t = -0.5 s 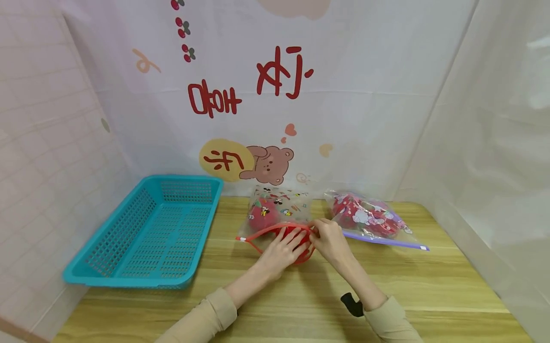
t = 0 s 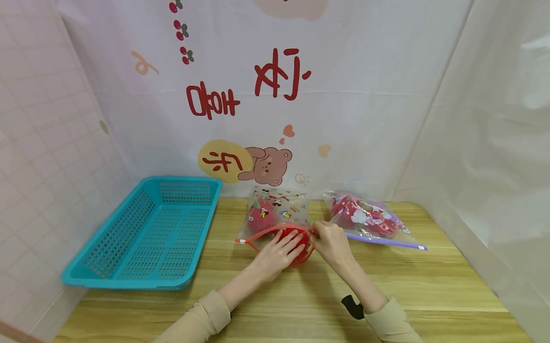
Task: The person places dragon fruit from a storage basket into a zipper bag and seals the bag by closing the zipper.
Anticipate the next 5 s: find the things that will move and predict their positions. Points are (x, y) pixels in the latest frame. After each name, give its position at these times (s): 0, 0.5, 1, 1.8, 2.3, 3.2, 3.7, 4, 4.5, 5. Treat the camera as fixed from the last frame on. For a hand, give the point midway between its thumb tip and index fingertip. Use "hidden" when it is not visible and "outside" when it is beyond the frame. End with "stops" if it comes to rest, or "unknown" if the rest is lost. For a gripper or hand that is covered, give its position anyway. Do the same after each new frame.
pink dragon fruit: (297, 243) (298, 234) (300, 228) (299, 223) (298, 221) (299, 220) (303, 225) stops
left hand: (297, 253) (301, 245) (302, 248) (302, 238) (302, 243) (305, 235) (287, 247) (259, 247) (245, 248) (241, 249)
right hand: (313, 236) (314, 241) (318, 243) (319, 244) (317, 242) (322, 248) (314, 244) (314, 252) (315, 251) (322, 248)

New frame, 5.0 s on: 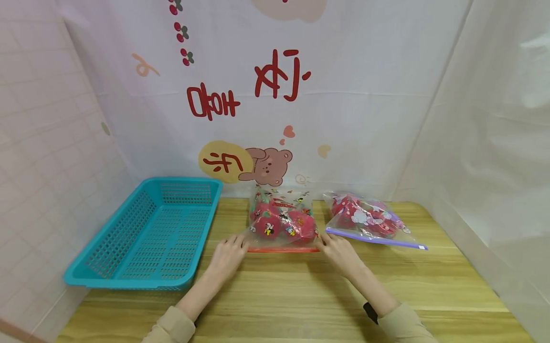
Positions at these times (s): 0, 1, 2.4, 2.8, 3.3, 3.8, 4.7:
right hand: (322, 248) (262, 249) (261, 251) (280, 249) (299, 248) (307, 249) (333, 248)

